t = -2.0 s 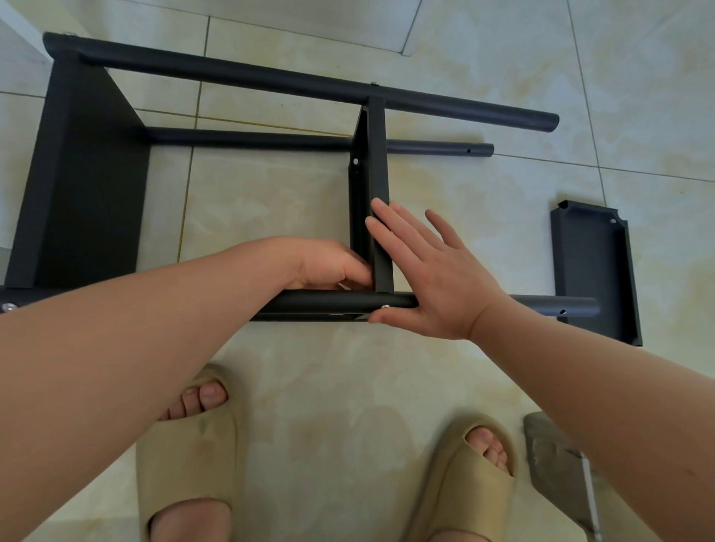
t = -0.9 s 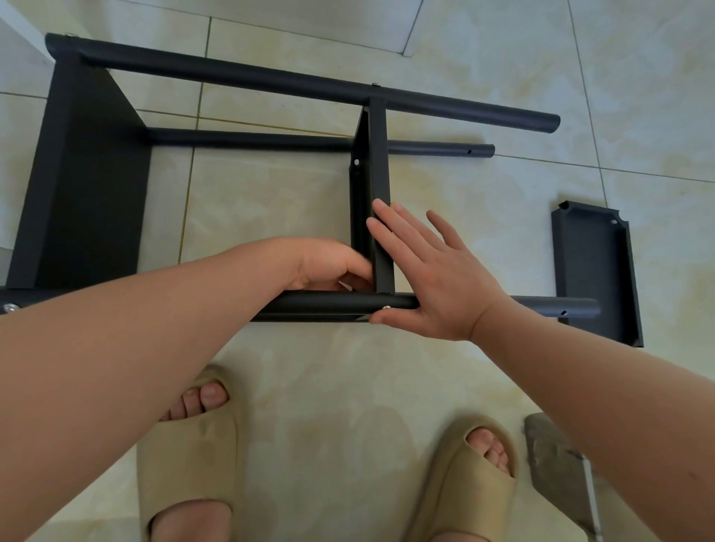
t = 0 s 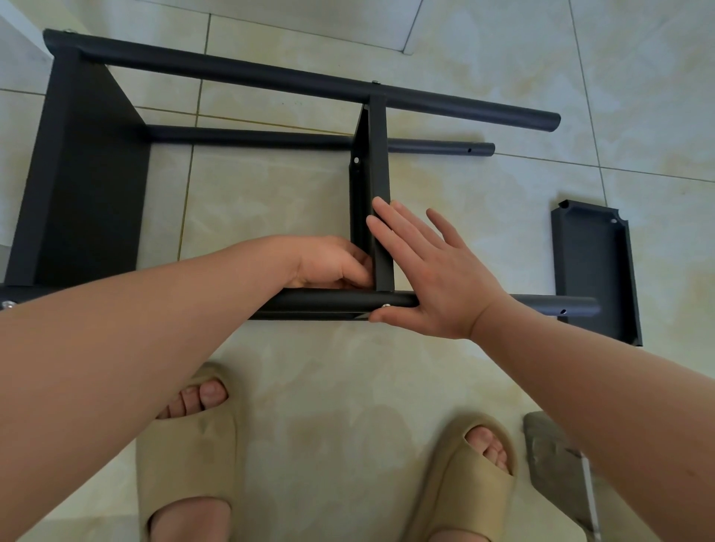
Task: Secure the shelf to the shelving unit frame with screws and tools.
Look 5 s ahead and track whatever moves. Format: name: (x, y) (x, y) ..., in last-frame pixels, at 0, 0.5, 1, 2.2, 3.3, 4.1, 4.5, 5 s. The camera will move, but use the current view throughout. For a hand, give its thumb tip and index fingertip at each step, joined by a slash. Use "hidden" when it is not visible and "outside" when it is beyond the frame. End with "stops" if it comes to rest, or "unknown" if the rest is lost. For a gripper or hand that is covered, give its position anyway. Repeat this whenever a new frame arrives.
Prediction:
black metal shelving unit frame: (368, 193) (367, 193) (368, 193) (384, 222) (416, 193) (400, 200) stops
left hand: (365, 290)/(376, 292) (366, 290)/(375, 292) (368, 290)/(376, 294) (339, 297)/(336, 295) (388, 79)/(364, 6) outside (613, 504)/(642, 459) (559, 463)/(588, 456)
right hand: (368, 308)/(376, 217) (368, 308)/(376, 217) (368, 308)/(376, 217) (466, 298)/(423, 221) (495, 97)/(533, 26) outside (651, 497)/(639, 453) (570, 447)/(572, 433)

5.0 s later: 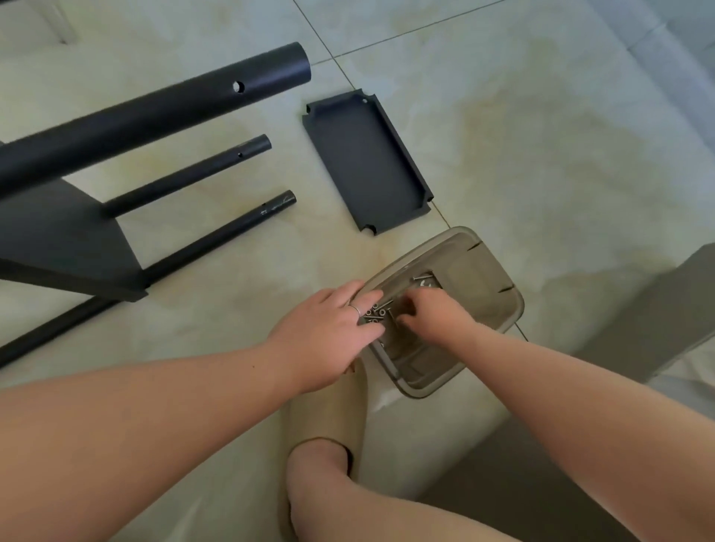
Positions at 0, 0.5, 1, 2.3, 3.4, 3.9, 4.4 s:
black metal shelving unit frame: (56, 229) (56, 229) (56, 229) (18, 172) (24, 184) (21, 185) (18, 182)
silver screw: hidden (386, 307) (220, 231) outside outside outside outside
left hand: (354, 342)/(381, 321) (348, 338)/(376, 309) (47, 212)/(78, 174) outside outside outside outside
right hand: (400, 317)/(405, 304) (395, 310)/(396, 307) (236, 235)/(217, 238) outside outside outside outside

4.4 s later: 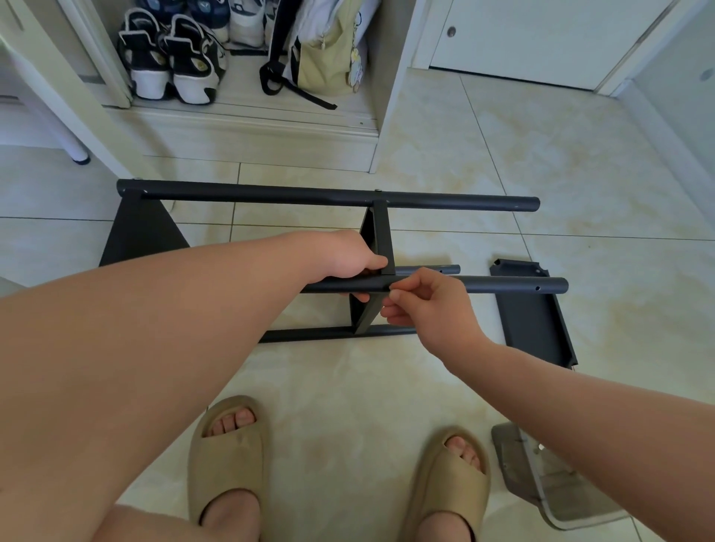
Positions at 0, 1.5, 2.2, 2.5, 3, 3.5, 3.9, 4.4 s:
black metal shelving unit frame: (375, 259) (376, 261) (376, 262) (377, 263) (377, 266) (372, 276) stops
left hand: (384, 257)/(375, 279) (385, 256)/(374, 280) (389, 255)/(377, 280) (389, 257)/(379, 279) (385, 252)/(366, 255) (531, 354)/(530, 335) (527, 426)/(540, 414) (522, 449)/(515, 438)
right hand: (398, 296)/(396, 298) (396, 292)/(396, 295) (399, 289)/(398, 298) (391, 285)/(409, 279) (408, 290)/(410, 270) (573, 395)/(578, 346) (584, 444)/(570, 418) (565, 446)/(558, 424)

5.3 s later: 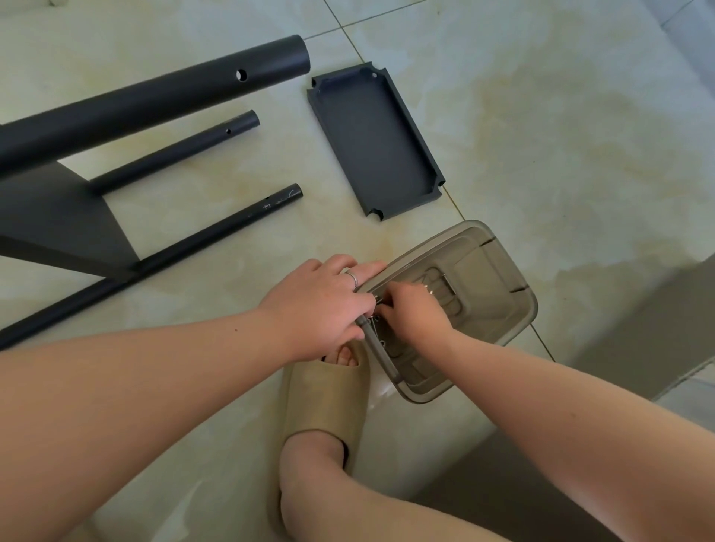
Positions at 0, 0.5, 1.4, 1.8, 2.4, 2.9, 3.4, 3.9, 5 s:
black metal shelving unit frame: (50, 212) (50, 212) (50, 212) (50, 212) (26, 165) (45, 191) (43, 201) (45, 200) (52, 200)
small metal nut: hidden (397, 308) (99, 264) outside hidden hidden hidden hidden hidden
left hand: (365, 328)/(361, 313) (359, 327)/(363, 310) outside outside outside outside outside outside outside
right hand: (377, 306)/(388, 306) (401, 309)/(403, 305) outside outside outside outside outside outside outside

